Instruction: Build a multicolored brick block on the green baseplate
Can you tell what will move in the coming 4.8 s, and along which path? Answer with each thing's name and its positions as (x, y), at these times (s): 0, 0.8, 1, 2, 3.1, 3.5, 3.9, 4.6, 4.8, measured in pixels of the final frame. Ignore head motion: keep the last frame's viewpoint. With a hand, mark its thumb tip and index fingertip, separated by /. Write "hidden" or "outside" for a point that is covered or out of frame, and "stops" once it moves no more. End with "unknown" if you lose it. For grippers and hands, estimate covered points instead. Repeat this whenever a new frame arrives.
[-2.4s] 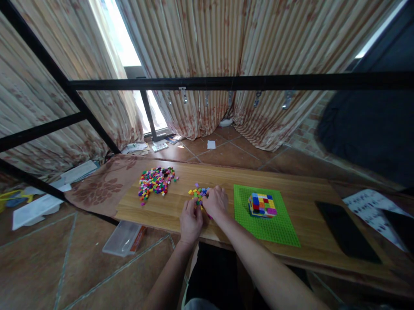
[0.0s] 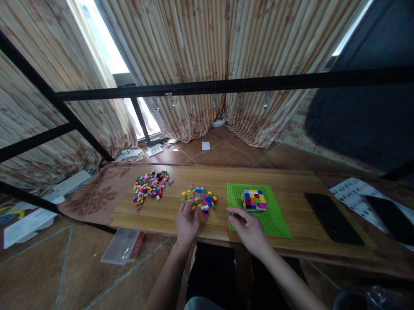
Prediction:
small green brick: (229, 214) (262, 207) (261, 202) hidden (259, 206) (259, 206) (259, 206) hidden hidden
small green brick: hidden hidden (215, 215) (215, 215) (215, 215) (215, 215) (230, 211) (254, 205) (254, 204)
left hand: (197, 208)/(197, 202) (228, 221)/(228, 209) (247, 223)/(247, 210) (265, 226)/(257, 204) (216, 224)/(213, 214) (213, 228)/(212, 216) (215, 229)/(213, 216) (247, 226)/(246, 208) (255, 224)/(254, 204)
right hand: (230, 217)/(226, 211) (269, 214)/(262, 209) (266, 207)/(261, 203) (263, 199)/(263, 193) (275, 211)/(273, 206) (223, 223)/(216, 217) (223, 222)/(218, 221) (257, 207)/(252, 202) (259, 207)/(253, 201)

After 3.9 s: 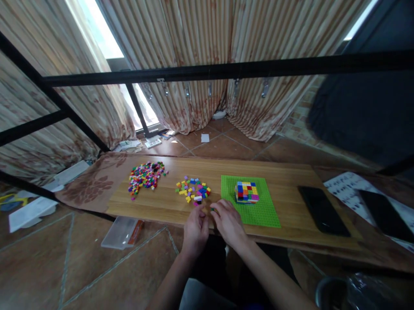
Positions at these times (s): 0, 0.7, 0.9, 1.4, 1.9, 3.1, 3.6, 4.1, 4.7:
small green brick: (221, 202) (245, 197) (245, 196) (249, 196) hidden (249, 197) stops
left hand: (206, 218)/(205, 207) (237, 217)/(237, 199) (245, 215)/(245, 196) (248, 214)/(246, 197) (247, 214)/(247, 196) (249, 216)/(247, 196) (207, 214)/(208, 204) (196, 210)/(197, 204) (194, 210)/(197, 205)
right hand: (214, 212)/(209, 211) (248, 199)/(244, 193) (249, 199)/(244, 193) (258, 194)/(258, 188) (248, 193)/(253, 187) (253, 193)/(252, 190) (265, 205)/(265, 200) (225, 227)/(220, 225) (223, 226)/(218, 226)

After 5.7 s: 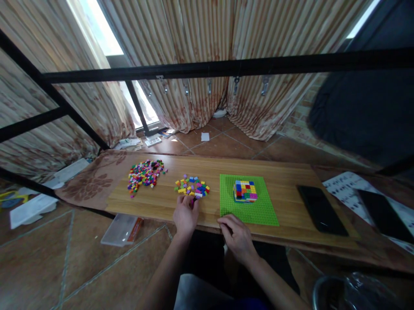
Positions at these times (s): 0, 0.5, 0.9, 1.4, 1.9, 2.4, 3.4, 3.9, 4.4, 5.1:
light purple brick: hidden hidden (191, 204) (191, 204) (191, 204) (207, 202) (244, 197) (243, 195) stops
left hand: (195, 202)/(194, 201) (194, 202)/(191, 198) (185, 203)/(183, 200) (184, 206)/(184, 203) (186, 200)/(187, 196) (189, 190)/(189, 192) (192, 188)/(191, 190) (207, 195)/(209, 196) (214, 199)/(215, 199) (215, 202)/(216, 202)
right hand: (222, 224)/(216, 224) (222, 225)/(216, 224) (222, 226)/(217, 225) (214, 213)/(208, 212) (197, 199)/(192, 200) (207, 206)/(204, 207) (245, 202)/(242, 199) (243, 197)/(241, 194) stops

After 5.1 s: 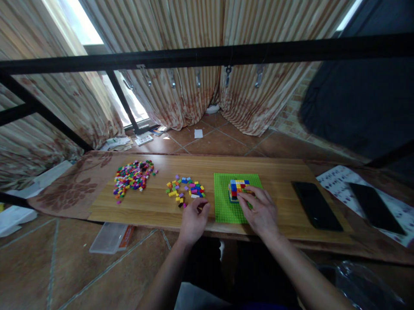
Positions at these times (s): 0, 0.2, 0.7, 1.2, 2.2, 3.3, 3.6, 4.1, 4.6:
small yellow brick: hidden hidden hidden (214, 217) (216, 220) (227, 217) (226, 217) (240, 195) (233, 191)
dark green brick: hidden hidden hidden hidden hidden hidden hidden (215, 199) (226, 195)
left hand: (209, 204)/(210, 204) (208, 205)/(210, 205) (208, 205)/(210, 205) (213, 217)/(213, 213) (194, 206)/(196, 202) (191, 190)/(196, 189) (190, 190)/(194, 190) (214, 202)/(218, 199) (224, 199)/(229, 197)
right hand: (240, 198)/(237, 195) (241, 198)/(237, 196) (244, 203)/(240, 198) (217, 222)/(212, 212) (218, 224)/(214, 217) (228, 222)/(224, 214) (228, 221)/(223, 214) (241, 196)/(236, 193) (236, 192)/(232, 193)

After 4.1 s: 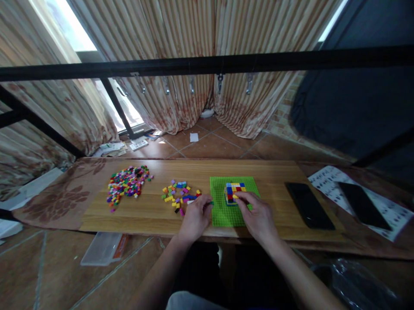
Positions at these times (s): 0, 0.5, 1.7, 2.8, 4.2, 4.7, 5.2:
dark green brick: (212, 203) (222, 198) (225, 200) (229, 197) stops
left hand: (210, 206)/(215, 204) (221, 203)/(225, 201) (223, 202)/(229, 199) (228, 201)/(228, 189) (216, 211)/(214, 207) (189, 220)/(191, 216) (183, 215)/(187, 212)
right hand: (237, 199)/(232, 196) (232, 196)/(228, 197) (233, 190)/(237, 183) (234, 194)/(245, 186) (259, 201)/(259, 194) (226, 237)/(224, 225) (202, 195)/(197, 196)

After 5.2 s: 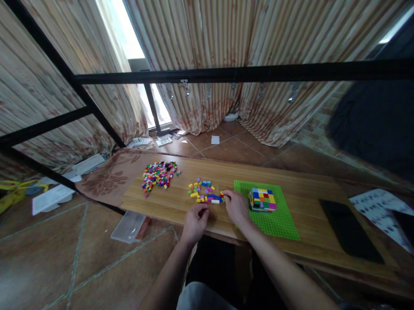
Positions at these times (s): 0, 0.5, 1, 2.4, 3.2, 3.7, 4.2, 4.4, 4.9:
small red brick: (222, 196) (219, 197) hidden (262, 207) (262, 201) (262, 203) (262, 204) (262, 204) hidden
left hand: (208, 211)/(211, 208) (209, 210)/(211, 208) (209, 210)/(210, 207) (261, 208)/(260, 209) (257, 202)/(255, 202) (258, 202)/(255, 201) (256, 203)/(253, 196) (252, 206)/(251, 200) (232, 213)/(231, 213)
right hand: (226, 196)/(221, 195) (219, 196)/(217, 196) (223, 195)/(218, 193) (264, 210)/(258, 209) (269, 200)/(271, 192) (263, 200)/(269, 191) (271, 207)/(269, 198) (279, 208)/(273, 199) (239, 187)/(242, 182)

